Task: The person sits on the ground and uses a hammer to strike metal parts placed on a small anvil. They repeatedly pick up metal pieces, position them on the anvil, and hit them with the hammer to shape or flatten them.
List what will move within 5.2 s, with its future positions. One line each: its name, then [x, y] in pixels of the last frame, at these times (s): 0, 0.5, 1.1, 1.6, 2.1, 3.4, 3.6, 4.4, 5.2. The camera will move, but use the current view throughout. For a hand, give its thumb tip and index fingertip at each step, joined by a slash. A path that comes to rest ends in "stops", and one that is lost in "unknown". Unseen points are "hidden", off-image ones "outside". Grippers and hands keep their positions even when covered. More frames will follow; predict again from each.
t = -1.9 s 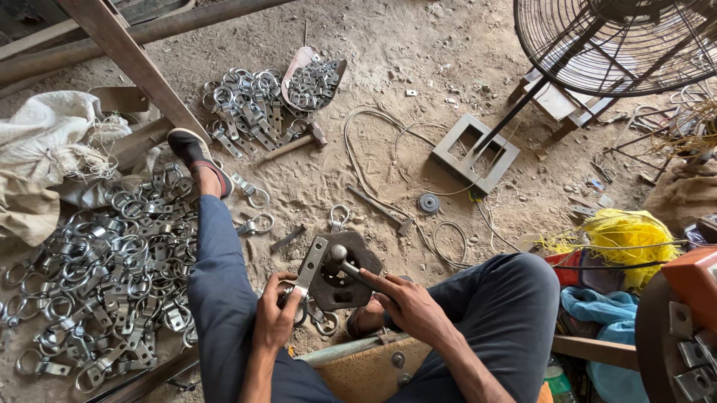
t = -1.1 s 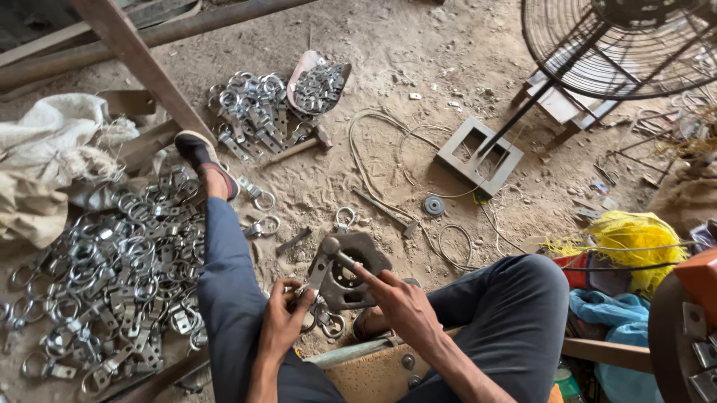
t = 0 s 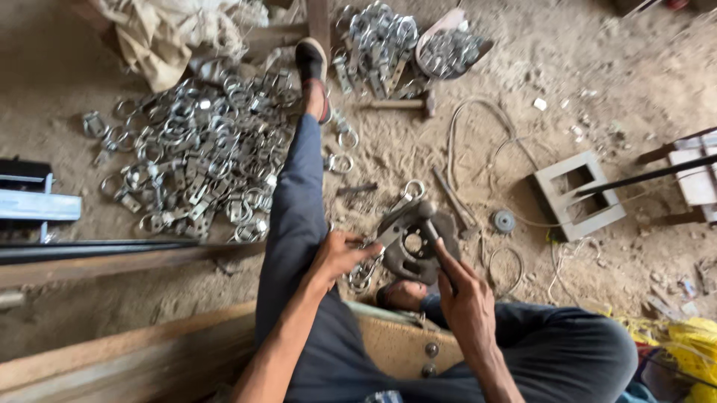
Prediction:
ball-peen hammer with dark handle: [435, 241] [478, 230] [426, 242] [427, 246] [435, 247] [410, 251] [411, 248] [424, 251] [461, 250]
left hand: [378, 253]/[370, 252] [378, 251]/[367, 252] [375, 253]/[365, 245] [377, 254]/[368, 246] [375, 251]/[369, 241] [373, 253]/[366, 244] [373, 252]/[364, 244] [369, 246]/[359, 241] [375, 249]/[366, 243]
right hand: [441, 274]/[440, 241] [476, 267]/[486, 237] [433, 273]/[430, 241] [433, 282]/[432, 246] [439, 282]/[441, 253] [417, 300]/[416, 261] [422, 284]/[420, 254] [437, 291]/[437, 255] [458, 293]/[469, 265]

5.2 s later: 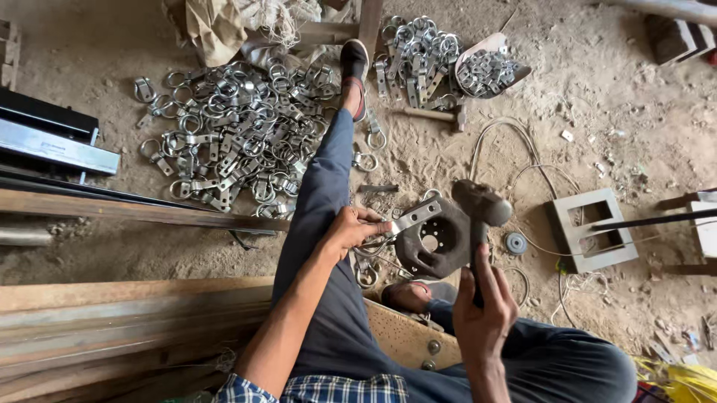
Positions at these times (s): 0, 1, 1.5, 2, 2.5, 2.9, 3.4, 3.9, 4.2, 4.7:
ball-peen hammer with dark handle: [479, 233] [452, 259] [453, 259] [456, 257] [464, 262] [519, 269] [515, 265] [504, 265] [504, 269] [501, 278]
metal strap bracket with ring: [406, 221] [395, 197] [391, 190] [392, 204] [396, 210] [397, 214] [395, 216] [383, 209] stops
left hand: [391, 228]/[382, 223] [373, 198]/[380, 212] [373, 199]/[379, 201] [374, 204]/[385, 204] [376, 209]/[390, 213] [395, 191]/[400, 204] [383, 195]/[382, 214] [376, 185]/[377, 212] stops
right hand: [469, 274]/[486, 247] [453, 292]/[459, 262] [456, 294]/[461, 261] [455, 293]/[461, 261] [464, 300]/[476, 267] [512, 271]/[500, 266] [509, 263]/[499, 264] [498, 264]/[489, 266] [497, 269]/[487, 270] [499, 274]/[489, 272]

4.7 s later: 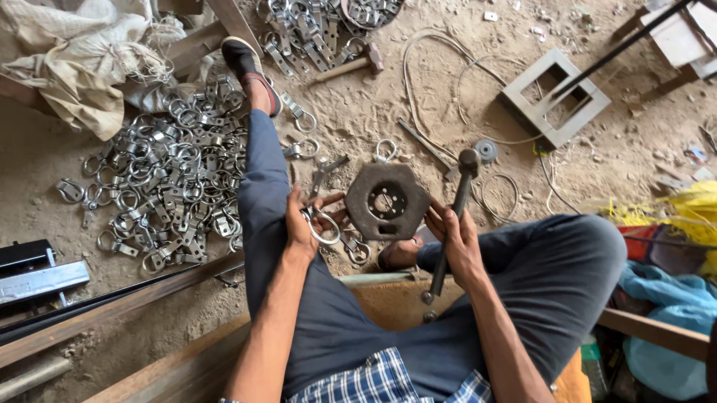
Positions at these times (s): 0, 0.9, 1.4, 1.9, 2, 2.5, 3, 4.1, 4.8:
ball-peen hammer with dark handle: [456, 213] [465, 211] [457, 201] [426, 210] [422, 209] [405, 208] [369, 215] [350, 223] [373, 221]
metal strap bracket with ring: [317, 205] [322, 194] [319, 214] [327, 207] [329, 211] [342, 207] [342, 210] [336, 212] [347, 203]
left hand: [296, 186]/[314, 210] [331, 206]/[330, 206] [323, 223]/[328, 216] [326, 225]/[333, 219] [328, 224]/[330, 213] [338, 218]/[320, 202] [345, 216]/[322, 202] [337, 222]/[334, 231] [334, 215]/[332, 215]
right hand: [451, 210]/[444, 212] [457, 213]/[448, 216] [446, 218]/[451, 216] [425, 230]/[434, 200] [424, 231]/[432, 201] [409, 233]/[410, 204] [383, 246]/[373, 217] [366, 252]/[352, 221] [381, 246]/[374, 217]

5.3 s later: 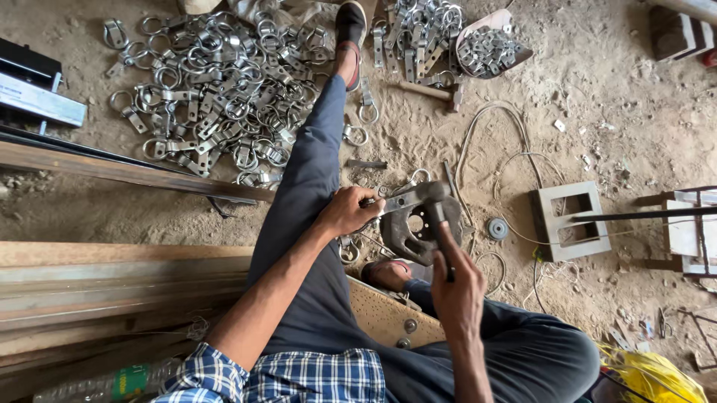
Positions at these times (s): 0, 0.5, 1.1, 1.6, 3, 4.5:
ball-peen hammer with dark handle: [438, 221] [437, 216] [469, 236] [465, 239] [440, 283] [431, 278]
metal strap bracket with ring: [395, 203] [396, 204] [369, 205] [358, 207] [440, 208] [426, 204]
left hand: [384, 205]/[375, 205] [385, 202]/[372, 207] [368, 188]/[367, 209] [362, 184]/[370, 198] [422, 181]/[419, 163] [408, 177]/[410, 166]
right hand: [439, 253]/[444, 227] [439, 249]/[444, 221] [463, 263]/[476, 239] [457, 266]/[474, 242] [452, 272]/[446, 275] [441, 272]/[433, 274]

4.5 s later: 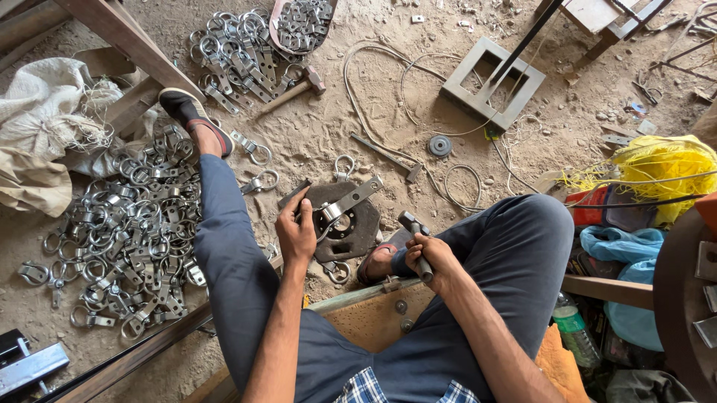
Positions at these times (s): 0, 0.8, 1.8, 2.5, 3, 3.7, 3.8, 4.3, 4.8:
ball-peen hammer with dark handle: [417, 243] [417, 243] [417, 244] [423, 239] [567, 358] [520, 312] [520, 312] hidden hidden
metal strap bracket with ring: [343, 205] [343, 206] [343, 209] [344, 208] [349, 208] [349, 213] [341, 221] stops
short steel punch: hidden hidden hidden hidden [546, 388] [533, 383] [535, 389] [480, 326] [406, 239]
left hand: [306, 200]/[306, 188] [306, 201]/[306, 188] [308, 204]/[307, 187] [307, 202]/[307, 186] [307, 203]/[309, 189] [313, 203]/[309, 192] [314, 207]/[309, 192] [344, 238]/[331, 205] [346, 237]/[333, 205]
right hand: [418, 232]/[412, 240] [418, 233]/[412, 241] [418, 233]/[413, 242] [426, 236]/[417, 224] [569, 390]/[575, 337] [526, 364]/[540, 355] [535, 361]/[562, 348] [530, 335]/[546, 319] [415, 234]/[425, 206]

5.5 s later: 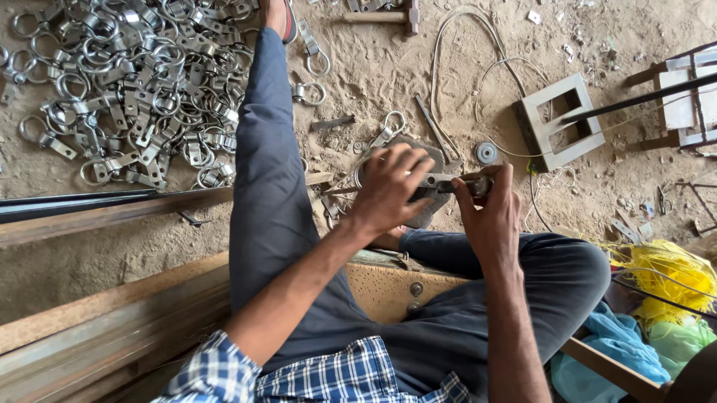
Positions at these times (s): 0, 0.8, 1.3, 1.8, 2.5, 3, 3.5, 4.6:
metal strap bracket with ring: [430, 180] [372, 173] [373, 173] [377, 174] [377, 174] [378, 174] stops
short steel punch: [464, 186] [457, 181] [461, 178] [457, 178] [457, 178] [458, 178] [453, 181] [446, 184]
left hand: [434, 200]/[429, 160] [442, 194]/[440, 169] [449, 195]/[453, 165] [443, 192]/[449, 157] [444, 191]/[449, 156] [447, 191]/[449, 169] [446, 194]/[452, 171] [442, 196]/[444, 173]
right hand: [455, 183]/[481, 176] [453, 179]/[471, 169] [451, 175]/[468, 166] [454, 174]/[471, 166] [454, 173]/[473, 165] [453, 174]/[471, 166] [603, 305]/[629, 298] [548, 309]/[575, 281]

